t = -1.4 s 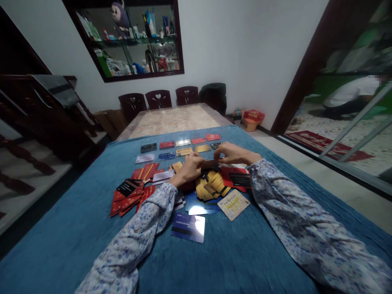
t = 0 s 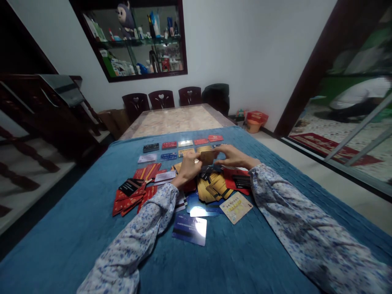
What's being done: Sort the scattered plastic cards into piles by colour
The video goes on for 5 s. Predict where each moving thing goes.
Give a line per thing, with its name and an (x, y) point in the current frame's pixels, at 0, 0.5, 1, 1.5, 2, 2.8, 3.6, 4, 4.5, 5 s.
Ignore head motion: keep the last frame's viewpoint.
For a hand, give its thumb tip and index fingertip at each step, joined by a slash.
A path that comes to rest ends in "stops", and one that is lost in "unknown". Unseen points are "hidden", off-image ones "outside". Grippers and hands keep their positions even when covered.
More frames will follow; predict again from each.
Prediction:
pale gold plastic card: (207, 157) (207, 155) (208, 157) (209, 162) (204, 157) (203, 158) (201, 159) (197, 157) (192, 151) (188, 144)
left hand: (199, 162)/(205, 162) (199, 161)/(205, 161) (196, 159)/(201, 150) (196, 165)/(203, 159) (192, 159)/(198, 154) (192, 162)/(197, 156) (193, 166)/(195, 160) (191, 165)/(192, 159) (185, 159)/(185, 157) (179, 152)/(182, 150)
right hand: (215, 163)/(212, 158) (214, 158)/(213, 159) (214, 156)/(210, 157) (214, 157)/(210, 158) (212, 160)/(207, 151) (212, 158)/(207, 153) (210, 162)/(205, 156) (207, 160)/(203, 156) (200, 156)/(198, 152) (196, 150)/(195, 148)

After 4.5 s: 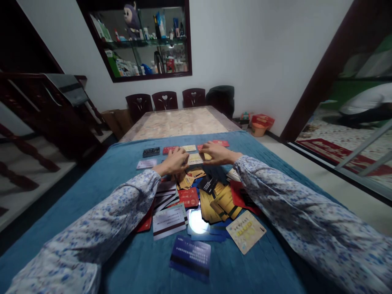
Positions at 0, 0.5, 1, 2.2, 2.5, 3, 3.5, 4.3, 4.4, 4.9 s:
pale gold plastic card: (195, 159) (191, 150) stops
left hand: (187, 166)/(187, 164) (181, 158)/(184, 156) (181, 153)/(183, 153) (181, 153)/(183, 154) (182, 153)/(182, 154) (182, 153)/(181, 154) (185, 153)/(187, 151) (191, 170)/(194, 166) (192, 172)/(194, 168) (203, 184)/(203, 179)
right hand: (203, 163)/(201, 158) (199, 156)/(199, 154) (197, 150)/(195, 150) (195, 151)/(192, 149) (195, 153)/(192, 149) (195, 151)/(192, 150) (199, 150)/(194, 147) (209, 165)/(204, 164) (210, 167)/(205, 166) (218, 177)/(208, 174)

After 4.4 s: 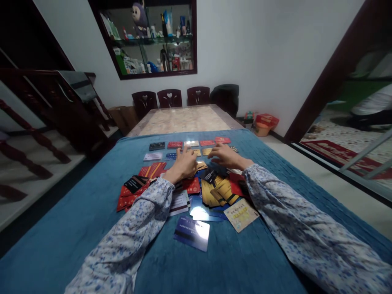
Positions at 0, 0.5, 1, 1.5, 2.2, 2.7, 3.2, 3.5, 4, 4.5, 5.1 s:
black card with white lettering: (209, 176) (209, 176) (209, 176) (209, 176) (210, 175) (209, 169) (210, 169) (211, 168) (209, 160) (212, 164) (207, 166)
left hand: (195, 164)/(197, 161) (205, 175)/(204, 171) (210, 179)/(206, 179) (209, 178)/(206, 181) (210, 179)/(204, 182) (201, 171)/(207, 172) (198, 169)/(205, 170) (199, 168)/(205, 169) (200, 168)/(203, 171) (199, 163)/(204, 161) (197, 167)/(200, 167)
right hand: (211, 161)/(207, 160) (218, 170)/(209, 167) (222, 175)/(207, 171) (221, 175)/(207, 172) (217, 170)/(211, 172) (212, 162)/(210, 165) (221, 169)/(216, 168) (219, 171)/(218, 169) (215, 156)/(213, 155) (212, 156)/(204, 155) (211, 164)/(204, 160)

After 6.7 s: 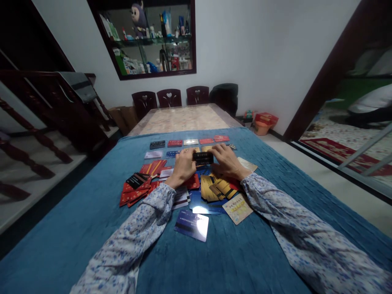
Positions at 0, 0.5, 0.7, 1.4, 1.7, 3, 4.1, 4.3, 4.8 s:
black card with white lettering: (203, 158) (204, 159) (204, 160) (186, 162) (173, 158) (156, 143) stops
left hand: (192, 162)/(196, 154) (194, 166)/(198, 156) (194, 167)/(198, 159) (179, 170)/(181, 164) (167, 167)/(170, 161) (149, 148)/(153, 146) (152, 150)/(156, 148) stops
right hand: (211, 162)/(207, 153) (213, 164)/(206, 153) (212, 165)/(205, 154) (196, 168)/(192, 159) (184, 166)/(182, 157) (165, 147)/(163, 143) stops

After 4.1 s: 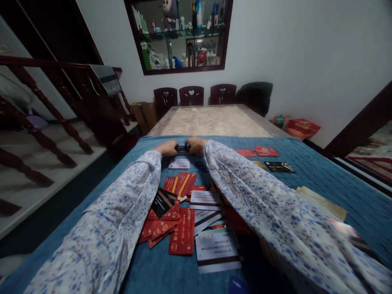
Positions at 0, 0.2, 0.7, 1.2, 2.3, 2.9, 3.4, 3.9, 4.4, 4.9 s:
left hand: (174, 154)/(179, 151) (174, 154)/(179, 152) (174, 155)/(179, 153) (173, 155)/(179, 149) (167, 163)/(175, 154) (180, 182)/(187, 172) (193, 199)/(199, 187) (198, 207)/(201, 200) (197, 201)/(202, 199) (191, 194)/(201, 192)
right hand: (190, 153)/(186, 148) (191, 153)/(185, 148) (192, 154)/(186, 149) (191, 154)/(185, 146) (193, 159)/(187, 153) (205, 174)/(196, 166) (210, 192)/(203, 182) (212, 211)/(207, 198) (217, 200)/(212, 201) (214, 187)/(212, 190)

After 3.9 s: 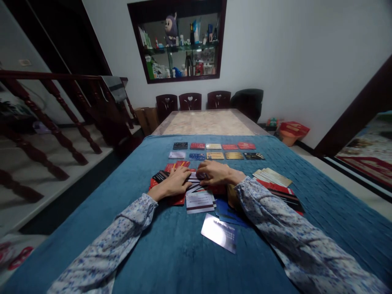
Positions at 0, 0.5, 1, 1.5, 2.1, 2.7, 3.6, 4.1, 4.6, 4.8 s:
silver-lavender plastic card: (194, 176) (194, 175) (193, 172) (193, 169) (193, 169) (193, 168) (192, 170) (187, 166) (178, 157) (176, 155)
left hand: (190, 184)/(193, 180) (190, 179)/(194, 179) (185, 174)/(193, 173) (181, 174)/(192, 163) (182, 175)/(191, 165) (184, 176)/(189, 163) (184, 176)/(188, 166) (178, 172)/(183, 165) (170, 163)/(174, 158) (169, 161)/(172, 157)
right hand: (200, 186)/(197, 178) (204, 178)/(201, 179) (202, 169)/(201, 172) (201, 167)/(195, 163) (202, 172)/(194, 163) (201, 173)/(193, 163) (200, 176)/(199, 168) (195, 173)/(195, 166) (187, 163)/(188, 160) (184, 161)/(186, 157)

